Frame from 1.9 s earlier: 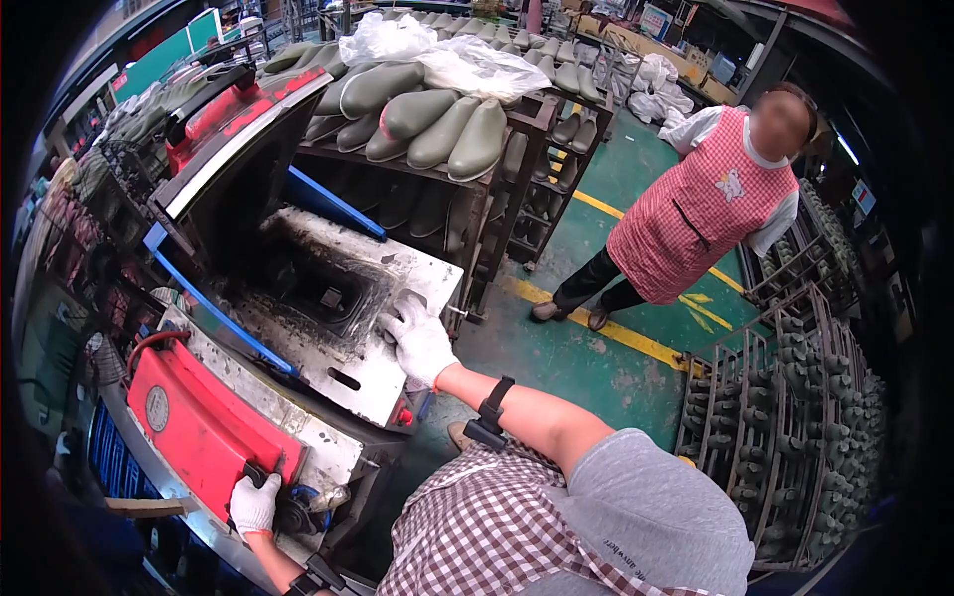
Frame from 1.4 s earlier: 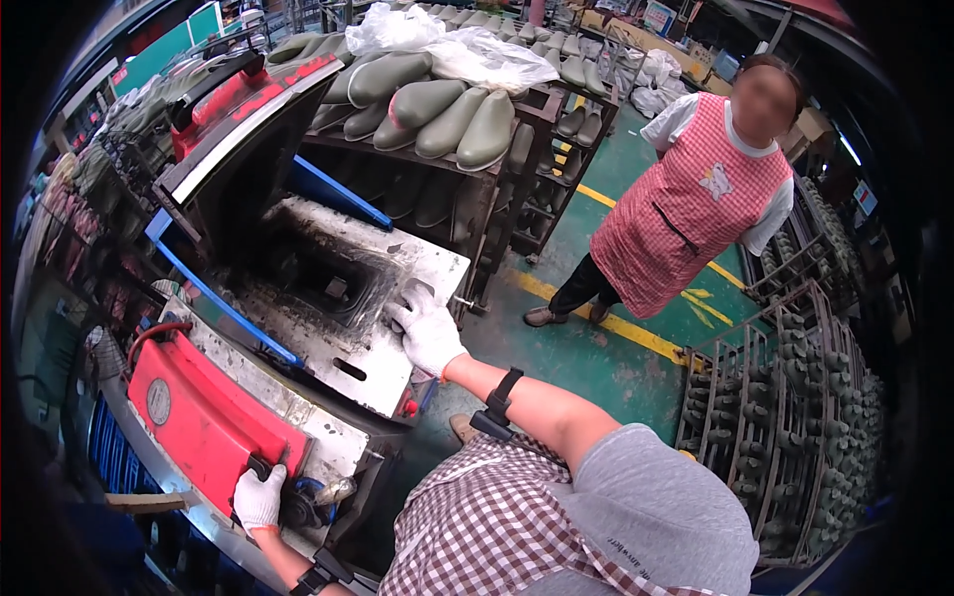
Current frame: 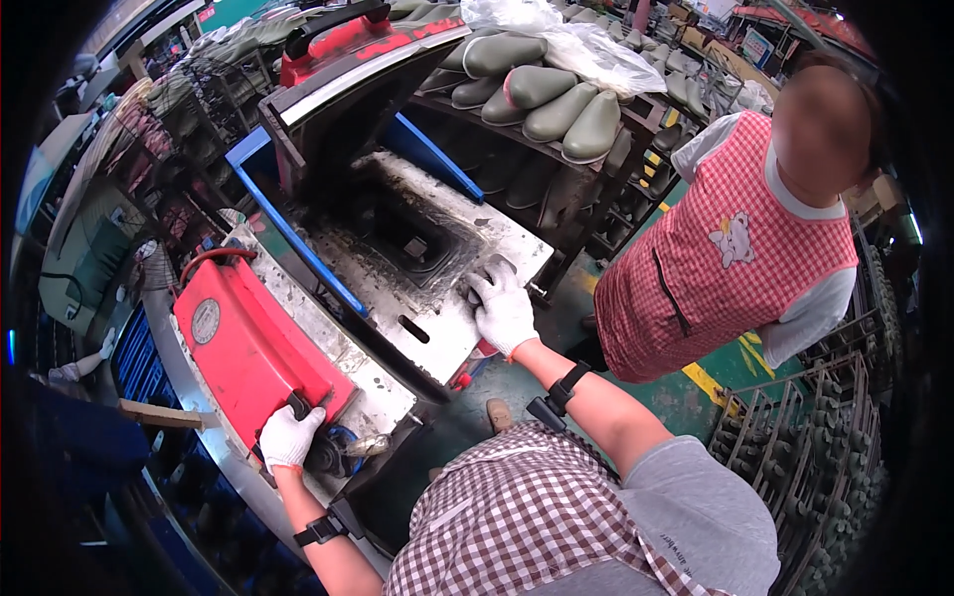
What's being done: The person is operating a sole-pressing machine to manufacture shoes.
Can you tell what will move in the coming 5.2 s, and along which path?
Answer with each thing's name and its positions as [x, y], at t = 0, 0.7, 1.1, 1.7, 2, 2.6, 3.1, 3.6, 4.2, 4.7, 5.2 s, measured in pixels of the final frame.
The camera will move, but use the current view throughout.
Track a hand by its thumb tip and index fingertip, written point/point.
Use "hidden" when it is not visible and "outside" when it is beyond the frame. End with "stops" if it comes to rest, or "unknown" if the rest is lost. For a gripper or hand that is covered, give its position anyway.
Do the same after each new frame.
red press lid with black handle: [253, 353] [246, 349] [245, 353] [252, 355] [254, 353] [253, 351] [255, 350] [254, 344] [251, 347] [242, 370] [247, 363]
right hand: [483, 302]/[472, 280] [487, 297]/[477, 274] [481, 296]/[475, 273] [477, 304]/[470, 281] [478, 306]/[471, 280] [477, 307]/[471, 280] [477, 308]/[469, 277] [475, 304]/[470, 280] [354, 466]/[356, 448] [354, 456]/[372, 458] [350, 478]/[360, 480]

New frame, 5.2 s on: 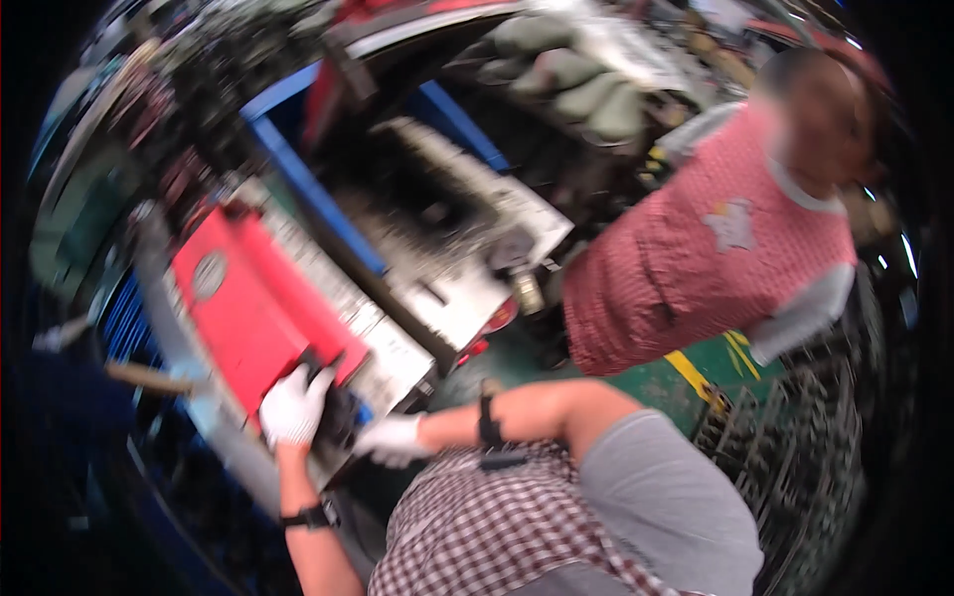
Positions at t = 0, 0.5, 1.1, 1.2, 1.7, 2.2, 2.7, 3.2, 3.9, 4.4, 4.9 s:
red press lid with black handle: [259, 313] [259, 307] [257, 309] [256, 309] [241, 303] [176, 272] [214, 247] stops
metal cam latch with taped handle: [343, 422] [338, 419] [337, 422] [337, 423] [343, 431] [340, 443] stops
black shoe on a last: hidden hidden hidden hidden hidden hidden [263, 379] [314, 554] [309, 575] [307, 587] outside
left hand: [330, 370]/[312, 384] [327, 370]/[307, 375] [324, 371]/[305, 379] [323, 371]/[304, 379] [247, 353]/[229, 343] [187, 386]/[139, 356] [268, 494]/[260, 468] [307, 570]/[301, 554] [290, 575]/[301, 579] [290, 589]/[299, 590] outside
right hand: [358, 446]/[368, 449] [350, 459]/[376, 476] [340, 468]/[375, 480] [333, 471]/[367, 484] [334, 440]/[347, 446] [270, 390]/[264, 333] [258, 359]/[263, 329] [327, 427]/[303, 406] [346, 400]/[326, 389] [346, 404]/[326, 391] [349, 395]/[332, 385]

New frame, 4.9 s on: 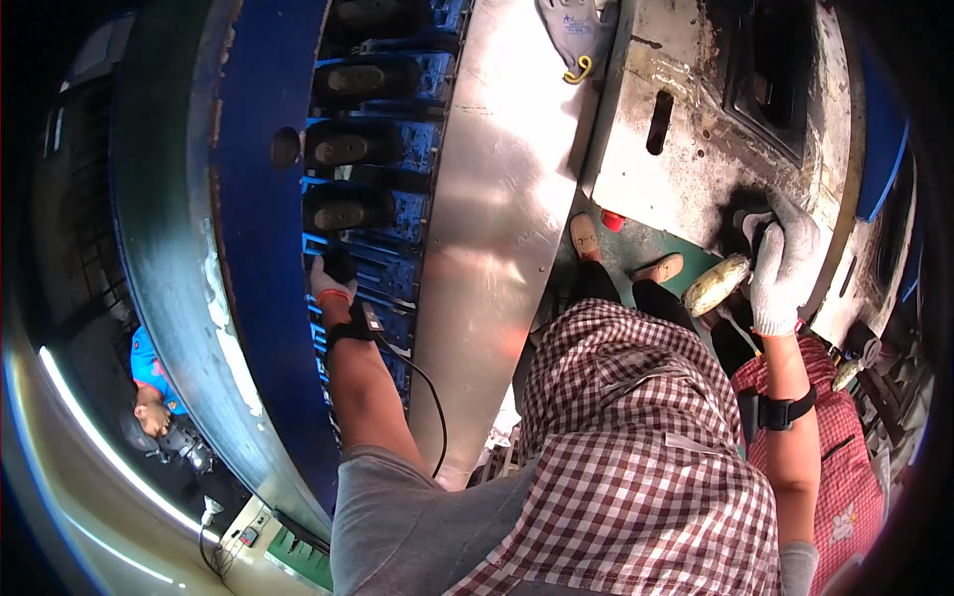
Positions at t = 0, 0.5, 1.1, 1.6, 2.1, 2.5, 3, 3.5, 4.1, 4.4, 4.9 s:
red press lid with black handle: hidden hidden hidden hidden hidden hidden [845, 57] [772, 39] [792, 48] [781, 42] [812, 94]
metal cam latch with taped handle: [741, 250] [741, 250] [741, 250] [741, 250] [741, 250] [741, 250] [741, 250] [761, 258] [776, 260] [756, 253] [765, 224]
black shoe on a last: [337, 265] [343, 276] [345, 287] hidden hidden hidden hidden hidden hidden hidden hidden
black shoe on a last: hidden hidden [409, 253] [449, 291] hidden hidden hidden hidden hidden hidden hidden
left hand: [314, 254]/[327, 257] [351, 301]/[357, 285] [387, 255]/[402, 244] [430, 332]/[429, 288] [775, 215]/[692, 34] unknown
right hand: [775, 228]/[777, 195] [778, 225]/[779, 194] [756, 216]/[759, 186] [709, 259]/[718, 218] [808, 117]/[799, 78] [743, 57]/[789, 41] [789, 234]/[786, 220] [697, 276]/[645, 251] [711, 293]/[695, 287] [766, 282]/[764, 267] [761, 256]/[780, 235]

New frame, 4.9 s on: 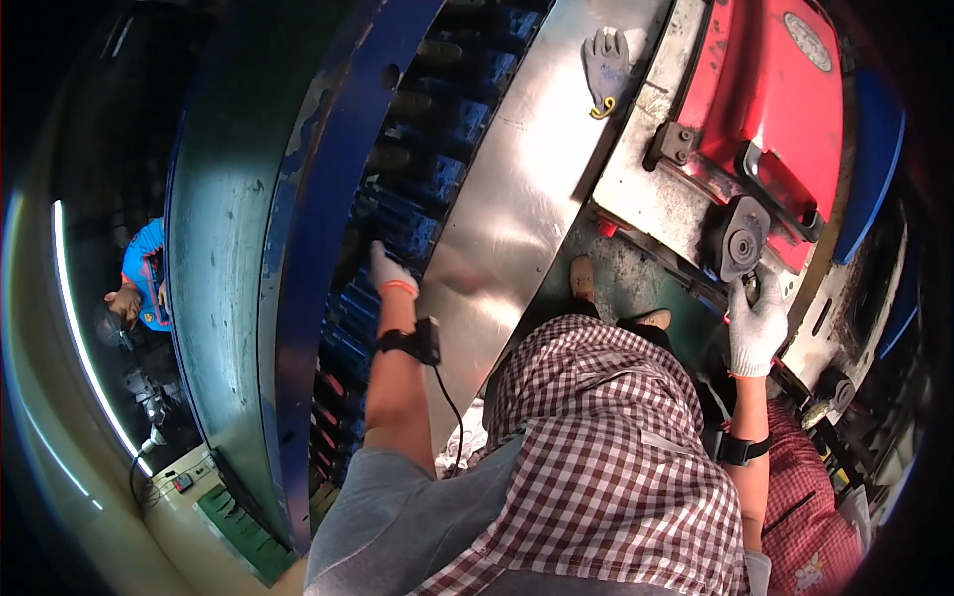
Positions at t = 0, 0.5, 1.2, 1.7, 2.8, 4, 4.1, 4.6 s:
red press lid with black handle: [768, 104] [768, 104] [768, 104] [768, 104] [768, 104] [768, 104] [768, 104] [787, 106]
metal cam latch with taped handle: [742, 246] [755, 255] [762, 256] [770, 269] stops
metal cam latch with taped handle: [832, 399] [832, 399] [832, 399] [832, 399] [832, 399] [828, 383] [827, 381] [838, 380]
black shoe on a last: [362, 250] [371, 232] [544, 207] [883, 318] [876, 287] hidden hidden hidden
left hand: [369, 240]/[372, 245] [338, 227]/[361, 218] [507, 282]/[549, 218] [886, 357]/[889, 244] unknown
right hand: [739, 280]/[757, 263] [747, 293]/[764, 282] [751, 294]/[773, 261] [873, 362]/[886, 325] [872, 301]/[886, 297] [826, 411]/[822, 404] [825, 411]/[822, 404] [843, 373]/[837, 377]

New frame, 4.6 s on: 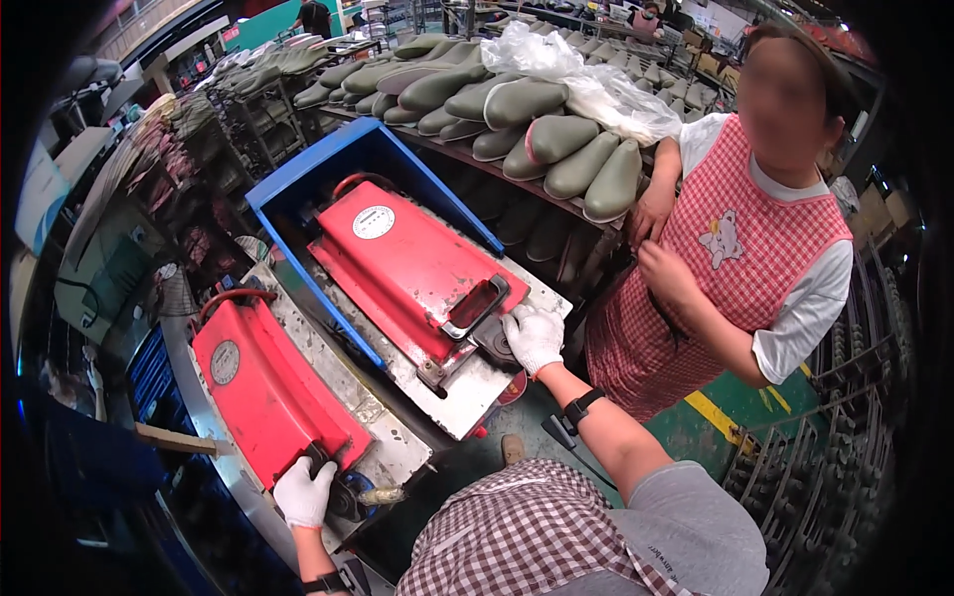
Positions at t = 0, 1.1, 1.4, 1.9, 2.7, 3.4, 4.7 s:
red press lid with black handle: [273, 395] [269, 394] [267, 395] [270, 401] [271, 399] [262, 399] [282, 454]
left hand: [330, 468]/[312, 469] [345, 451]/[333, 456] [345, 453]/[334, 458] [340, 455]/[332, 462] [344, 451]/[337, 458] [350, 448]/[334, 448] [324, 572]/[302, 575]
right hand: [505, 318]/[513, 320] [366, 496]/[372, 473] [368, 501]/[375, 480] [369, 502]/[367, 483] [370, 499]/[372, 478] [375, 495]/[379, 473] [385, 473]/[395, 462]

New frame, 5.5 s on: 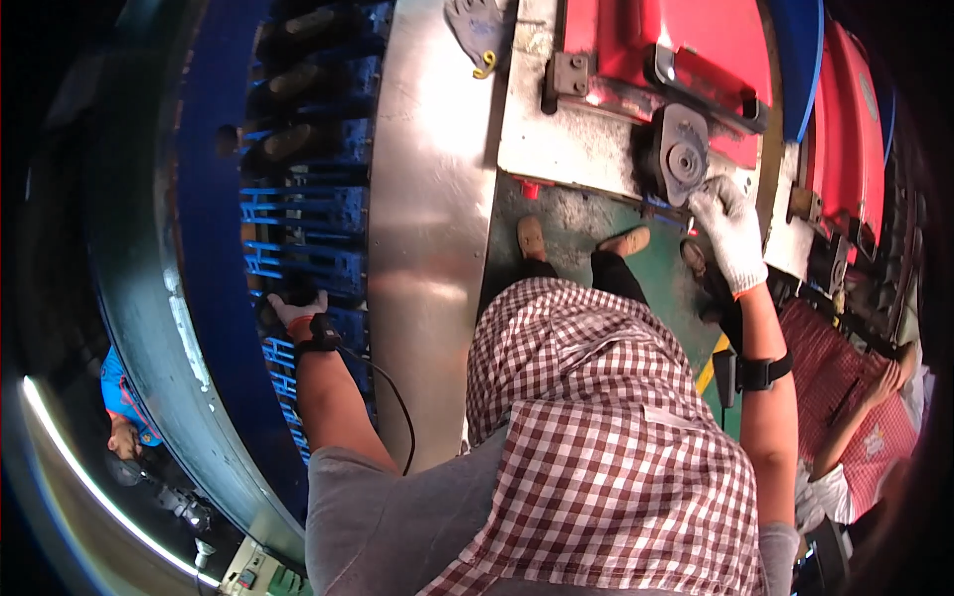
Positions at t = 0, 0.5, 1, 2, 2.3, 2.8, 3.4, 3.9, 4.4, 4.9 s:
red press lid with black handle: [671, 52] [671, 52] [671, 52] [671, 52] [671, 52] [725, 14] [723, 11] [720, 14] [719, 15] [720, 4]
metal cam latch with taped handle: [683, 161] [686, 164] [673, 156] [646, 151] [656, 152] [642, 147] [642, 147] [644, 151] stops
black shoe on a last: [291, 298] [300, 304] [377, 254] [432, 241] [465, 262] hidden hidden hidden hidden hidden
left hand: [267, 294]/[284, 282] [285, 307]/[301, 293] [396, 258]/[406, 254] [477, 224]/[496, 250] [605, 199]/[607, 166] [704, 118]/[674, 95] [707, 121]/[673, 97] [708, 122]/[672, 97] [709, 121]/[675, 96] [718, 130]/[684, 108]
right hand: [692, 195]/[700, 203] [695, 200]/[703, 208] [682, 194]/[689, 199] [661, 188]/[674, 192] [668, 192]/[663, 180] [651, 178]/[655, 176] [652, 177]/[656, 171] [656, 182]/[660, 176] [657, 183]/[663, 176] [654, 183]/[646, 182]

